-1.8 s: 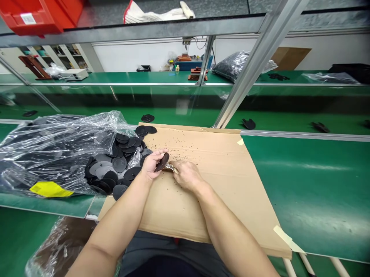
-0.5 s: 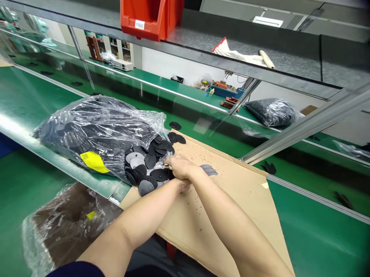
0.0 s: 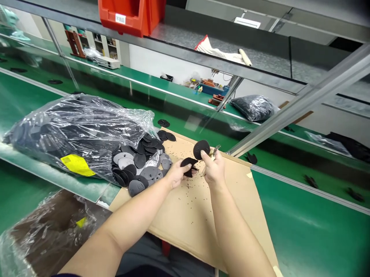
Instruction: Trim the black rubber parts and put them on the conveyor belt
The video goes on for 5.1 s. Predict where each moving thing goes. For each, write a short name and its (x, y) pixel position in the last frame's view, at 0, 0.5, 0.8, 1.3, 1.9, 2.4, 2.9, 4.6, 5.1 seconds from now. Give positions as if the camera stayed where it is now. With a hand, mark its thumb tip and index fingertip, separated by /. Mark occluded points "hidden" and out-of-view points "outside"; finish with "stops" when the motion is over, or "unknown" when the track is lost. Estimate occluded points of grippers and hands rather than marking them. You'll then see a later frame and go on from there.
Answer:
small cutting pliers with cream handles: (214, 152) (207, 171) (205, 172) (205, 174) (204, 174) (202, 177) (214, 174) hidden (217, 170)
black oval rubber part: (251, 158) (251, 158) (251, 158) (251, 158) (251, 158) (251, 158) (251, 158) hidden (256, 139)
flat black rubber disc: (201, 150) (196, 167) (195, 167) (197, 169) hidden hidden hidden hidden hidden
left hand: (194, 164)/(192, 162) (195, 165)/(194, 161) (195, 167)/(192, 162) (197, 168)/(194, 163) (194, 166)/(190, 160) (193, 164)/(191, 162) (191, 162)/(186, 154) unknown
right hand: (201, 151)/(203, 149) (200, 167)/(201, 169) (197, 169)/(196, 166) (197, 169)/(195, 169) (197, 170)/(196, 170) (197, 173)/(193, 168) (208, 167)/(207, 168) unknown

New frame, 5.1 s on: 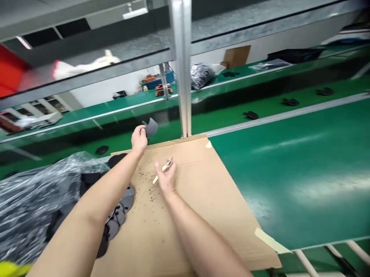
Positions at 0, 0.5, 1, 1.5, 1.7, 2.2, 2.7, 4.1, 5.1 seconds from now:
small cutting pliers with cream handles: (166, 165) (158, 171) (142, 186) (142, 186) (142, 186) (145, 186) (147, 179) (146, 181) (145, 182)
black oval rubber part: (151, 128) (104, 205) (92, 205) (91, 206) (93, 206) (96, 205) (120, 193) (116, 189) (115, 189)
left hand: (144, 129)/(146, 127) (123, 176)/(122, 174) (118, 178)/(120, 176) (118, 178)/(122, 176) (120, 177)/(122, 176) (121, 177)/(123, 176) (131, 182)/(132, 174) (133, 183)/(134, 176) (132, 183)/(134, 177)
right hand: (157, 164)/(166, 161) (149, 172)/(159, 161) (140, 188)/(135, 175) (140, 191)/(135, 180) (143, 190)/(137, 181) (150, 190)/(139, 183) (139, 186)/(142, 178) (151, 185)/(146, 176) (149, 185)/(145, 174)

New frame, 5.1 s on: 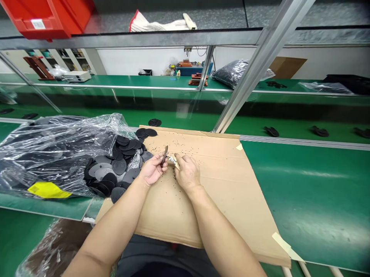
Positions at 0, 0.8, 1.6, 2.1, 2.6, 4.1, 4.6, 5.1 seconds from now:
small cutting pliers with cream handles: (174, 161) (185, 157) (184, 157) (178, 160) (155, 173) (156, 182) (186, 158) (182, 159)
black oval rubber part: (164, 156) (159, 154) (160, 155) (141, 149) (143, 149) (142, 149) (159, 156) (159, 157)
left hand: (163, 158)/(166, 153) (160, 157)/(164, 152) (160, 153)/(162, 152) (142, 145)/(138, 146) (138, 146)/(140, 151) (148, 148)/(144, 147) (163, 154)/(162, 152) (168, 159)/(163, 151)
right hand: (177, 165)/(175, 154) (177, 159)/(177, 154) (178, 159)/(176, 155) (167, 165)/(169, 161) (153, 178)/(149, 172) (157, 184)/(151, 181) (174, 158)/(178, 156) (173, 158)/(175, 159)

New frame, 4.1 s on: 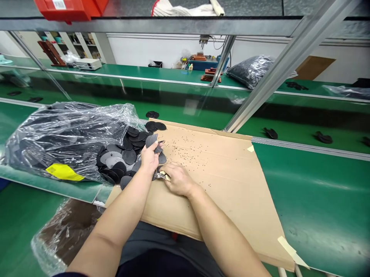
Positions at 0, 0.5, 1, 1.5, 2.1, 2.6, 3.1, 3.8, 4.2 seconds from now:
small cutting pliers with cream handles: (164, 175) (197, 155) (192, 155) (192, 156) (193, 157) (192, 158) (191, 158) (193, 159) (207, 156)
black oval rubber part: (152, 142) (168, 150) (169, 151) (172, 153) (174, 155) (175, 154) (173, 152) (174, 152) (170, 130)
left hand: (158, 141)/(154, 140) (173, 149)/(172, 146) (179, 154)/(173, 145) (179, 153)/(176, 147) (181, 157)/(180, 151) (181, 155)/(180, 149) (178, 150)/(178, 147) (179, 152)/(177, 145) (178, 128)/(176, 121)
right hand: (165, 177)/(160, 174) (185, 153)/(188, 151) (184, 153)/(185, 154) (182, 154)/(185, 156) (181, 155)/(184, 156) (182, 154)/(183, 153) (182, 154)/(183, 153) (185, 156)/(184, 153) (203, 148)/(200, 149)

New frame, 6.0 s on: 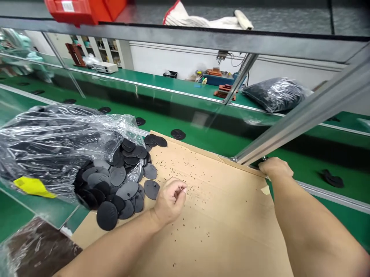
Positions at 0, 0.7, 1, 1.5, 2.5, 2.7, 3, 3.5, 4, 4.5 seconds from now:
small cutting pliers with cream handles: (263, 177) (240, 189) (195, 190) (195, 190) (186, 189) (186, 188) (187, 189) (190, 189) (191, 190) (183, 191)
black oval rubber part: (263, 160) (217, 202) (158, 213) (165, 192) (167, 188) (166, 189) (167, 189) (167, 186) (174, 185) (168, 192)
left hand: (185, 191)/(189, 189) (184, 179)/(184, 182) (181, 184)/(182, 181) (175, 176)/(174, 167) (172, 175)/(172, 163) (172, 175)/(171, 164) (172, 175)/(171, 164) (174, 172)/(168, 166) (173, 170)/(170, 167) (173, 170)/(174, 170)
right hand: (260, 164)/(268, 161) (236, 192)/(239, 186) (187, 188)/(191, 182) (187, 188)/(189, 178) (185, 191)/(186, 179) (187, 192)/(186, 179) (190, 195)/(185, 180) (189, 195)/(185, 181) (190, 194)/(187, 181) (184, 196)/(181, 182)

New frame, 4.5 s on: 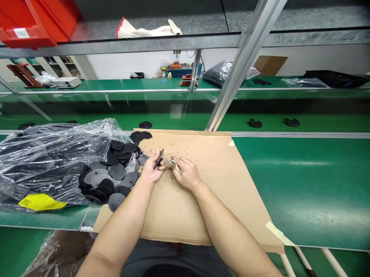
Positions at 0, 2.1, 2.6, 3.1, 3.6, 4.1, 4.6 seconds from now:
small cutting pliers with cream handles: (173, 164) (127, 177) (145, 151) (190, 161) (189, 158) (188, 158) (186, 159)
black oval rubber part: (159, 158) hidden hidden (166, 154) (169, 157) (170, 158) (172, 160)
flat black rubber disc: hidden hidden (135, 156) (178, 159) (175, 158) (176, 159) hidden
right hand: (175, 167)/(170, 158) (134, 179)/(132, 178) (140, 159)/(138, 158) (181, 162)/(180, 161) (179, 158)/(181, 159) (179, 158)/(180, 158) (178, 159)/(177, 159)

